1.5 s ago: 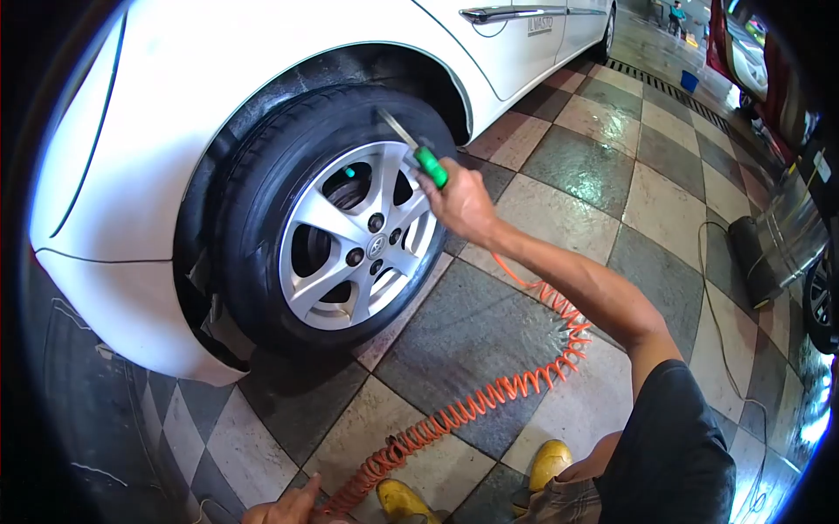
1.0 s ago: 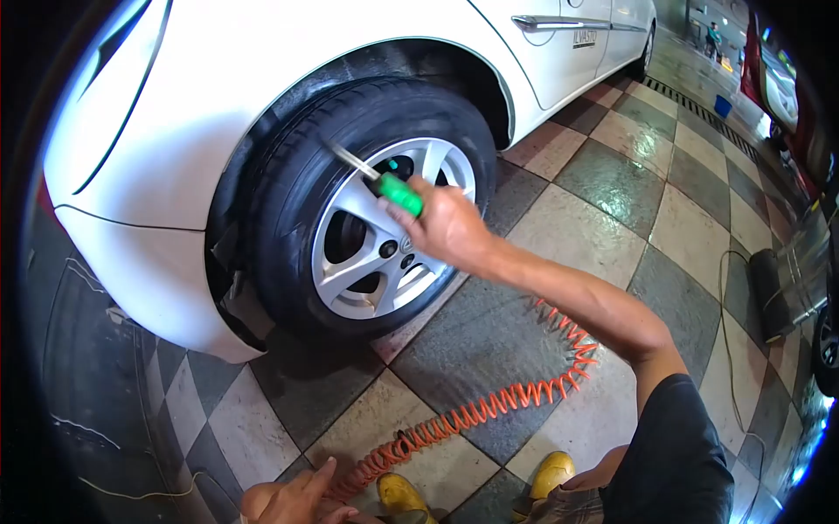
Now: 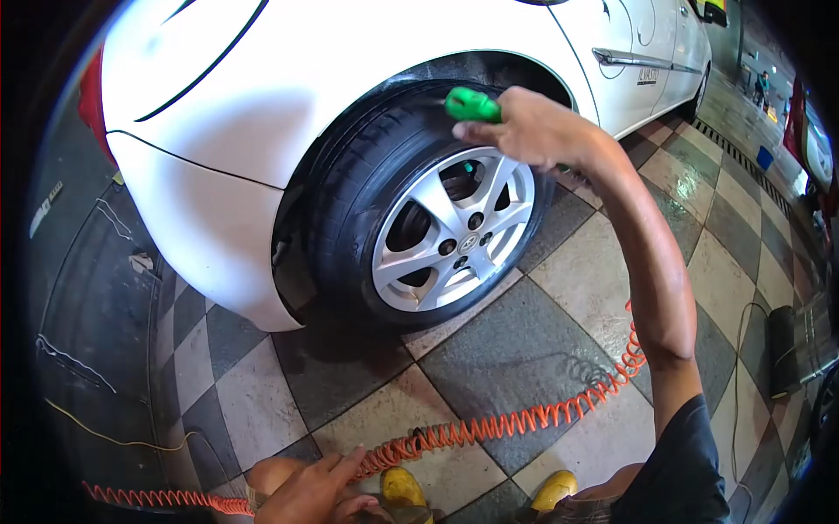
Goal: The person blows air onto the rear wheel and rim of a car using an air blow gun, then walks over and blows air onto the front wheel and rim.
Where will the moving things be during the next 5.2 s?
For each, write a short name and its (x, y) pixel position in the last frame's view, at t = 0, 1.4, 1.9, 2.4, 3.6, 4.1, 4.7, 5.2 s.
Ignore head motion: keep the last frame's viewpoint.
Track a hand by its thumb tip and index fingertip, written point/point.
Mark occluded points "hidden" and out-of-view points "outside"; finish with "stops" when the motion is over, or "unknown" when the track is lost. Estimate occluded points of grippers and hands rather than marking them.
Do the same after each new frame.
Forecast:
green air blow gun: (473, 106) (420, 287) (534, 258) (546, 263) (568, 254) (547, 277) (522, 297) (544, 263)
orange coiled air hose: (492, 427) (457, 429) (486, 420) (494, 420) (511, 414) (508, 416) (501, 419) (496, 420)
right hand: (468, 129)/(497, 151) (438, 296)/(445, 272) (540, 264)/(556, 254) (543, 279)/(559, 277) (563, 261)/(583, 264) (546, 290)/(560, 286) (521, 301)/(537, 298) (553, 273)/(560, 274)

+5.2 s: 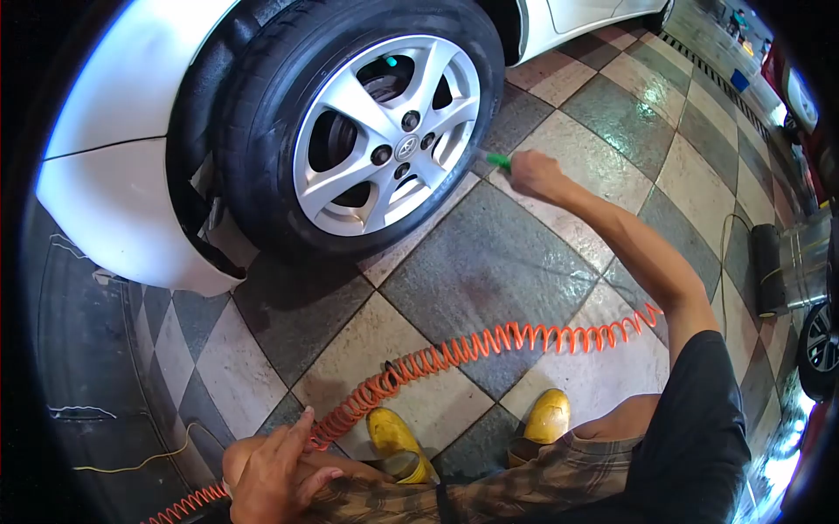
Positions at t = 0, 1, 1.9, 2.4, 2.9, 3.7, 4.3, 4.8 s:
green air blow gun: (499, 161) (454, 210) (422, 230) (387, 251) (494, 180) (494, 168) (500, 189) (497, 196)
orange coiled air hose: (461, 350) (458, 354) (442, 359) (427, 360) (458, 352) (486, 359) (498, 356) (502, 356)
left hand: (335, 479)/(310, 416) (338, 480)/(310, 418) (339, 478)/(309, 414) (338, 476)/(308, 411) (336, 481)/(311, 419) (340, 477)/(315, 416) (343, 468)/(321, 404) (344, 466)/(320, 400)
right hand: (511, 171)/(520, 173) (461, 217)/(482, 211) (431, 236)/(448, 223) (392, 266)/(418, 249) (485, 209)/(504, 205) (486, 184)/(508, 186) (502, 190)/(520, 191) (497, 211)/(524, 215)

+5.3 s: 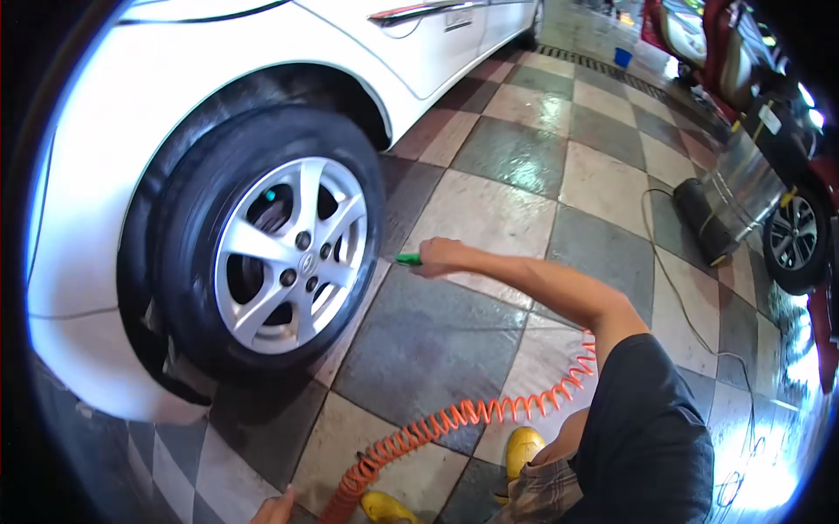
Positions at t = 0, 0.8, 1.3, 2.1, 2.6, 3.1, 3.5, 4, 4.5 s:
green air blow gun: (410, 259) (712, 276) hidden outside outside outside outside (564, 25) (558, 30)
orange coiled air hose: (452, 418) (539, 358) hidden outside outside (586, 23) (588, 49) (561, 27) (570, 31)
left hand: outside/(290, 490) (340, 318)/(344, 350) unknown
right hand: (408, 268)/(429, 260) (750, 288)/(706, 303) unknown

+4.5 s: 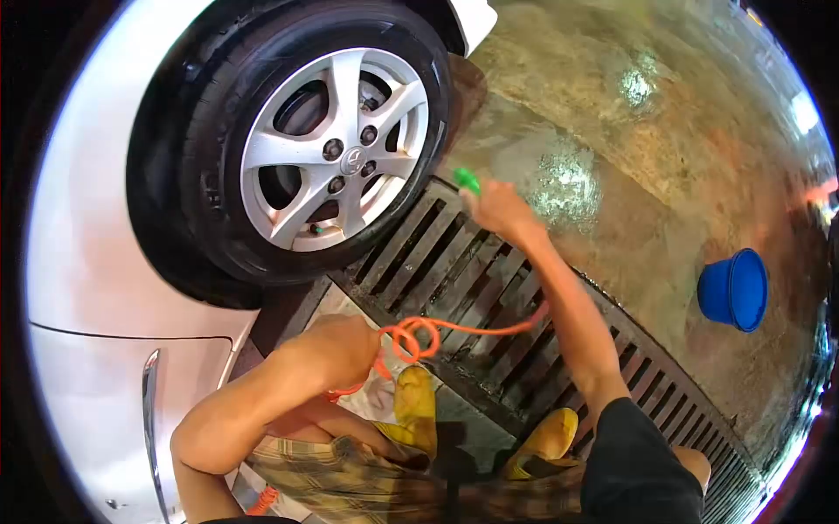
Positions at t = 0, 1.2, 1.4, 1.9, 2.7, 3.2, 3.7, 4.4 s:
green air blow gun: (468, 182) (425, 220) (413, 232) (414, 210) (371, 266) (335, 258) (357, 236) (333, 205)
orange coiled air hose: (410, 341) (392, 396) (391, 402) (368, 405) (374, 410) (353, 399) (360, 423) (356, 378)
left hand: (370, 362)/(358, 359) (328, 394)/(329, 388) (325, 395)/(323, 393) (322, 404)/(318, 399) (323, 407)/(316, 402) (320, 406)/(318, 399) (319, 404)/(311, 399) (323, 401)/(317, 394)
right hand: (467, 179)/(485, 191) (424, 233)/(447, 238) (412, 223)/(433, 222) (409, 220)/(431, 220) (381, 285)/(399, 272) (340, 273)/(360, 256) (361, 249)/(385, 239) (339, 217)/(368, 201)

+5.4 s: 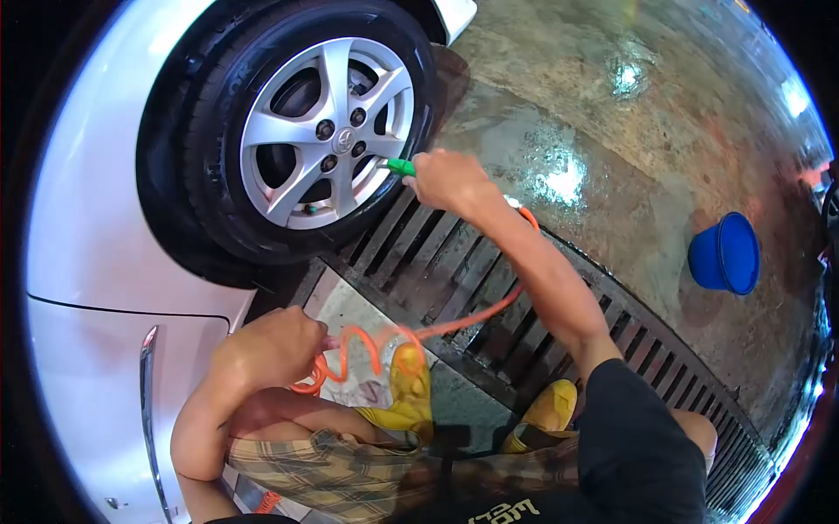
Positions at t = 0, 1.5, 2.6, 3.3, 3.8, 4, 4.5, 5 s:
green air blow gun: (401, 168) (390, 92) (349, 190) (318, 135) (313, 91) (304, 79) (262, 197) (298, 146)
orange coiled air hose: (363, 352) (354, 328) (345, 347) (336, 349) (332, 353) (335, 358) (352, 357) (347, 350)
right hand: (406, 162)/(429, 157) (388, 108)/(409, 104) (358, 203)/(376, 192) (331, 131)/(354, 138) (301, 119)/(332, 118) (281, 131)/(314, 125) (277, 214)/(302, 188) (315, 159)/(341, 142)

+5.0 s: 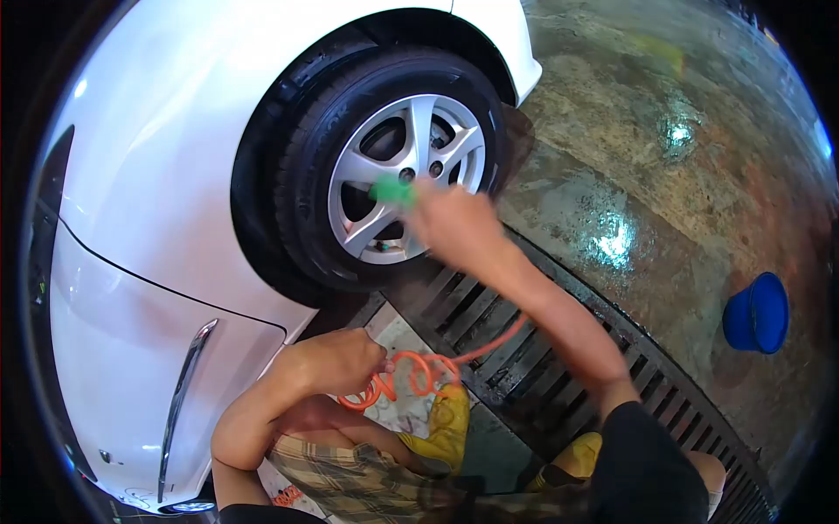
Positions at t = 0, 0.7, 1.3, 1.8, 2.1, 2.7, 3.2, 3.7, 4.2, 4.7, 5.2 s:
green air blow gun: (392, 191) (414, 169) (431, 152) (476, 151) (486, 157) (509, 168) (506, 183) (495, 203) (488, 226) (474, 217) (462, 235)
orange coiled air hose: (409, 375) (417, 359) (419, 351) (427, 359) (424, 345) (429, 359) (422, 367) (427, 359) (433, 373) (424, 372) (403, 370)
left hand: (370, 376)/(368, 371) (374, 374)/(376, 367) (384, 371)/(380, 361) (372, 372)/(375, 360) (375, 372)/(378, 362) (369, 370)/(372, 361) (366, 369)/(370, 364) (368, 372)/(369, 366) (387, 371)/(370, 371) (374, 377)/(369, 371) (379, 376)/(364, 371)
right hand: (406, 205)/(430, 194) (426, 193)/(448, 178) (462, 168)/(471, 165) (496, 170)/(503, 169) (501, 173)/(507, 177) (505, 189)/(517, 192) (494, 209)/(509, 208) (502, 202)/(515, 195) (489, 239)/(503, 238) (469, 230)/(487, 229) (456, 255)/(474, 247)

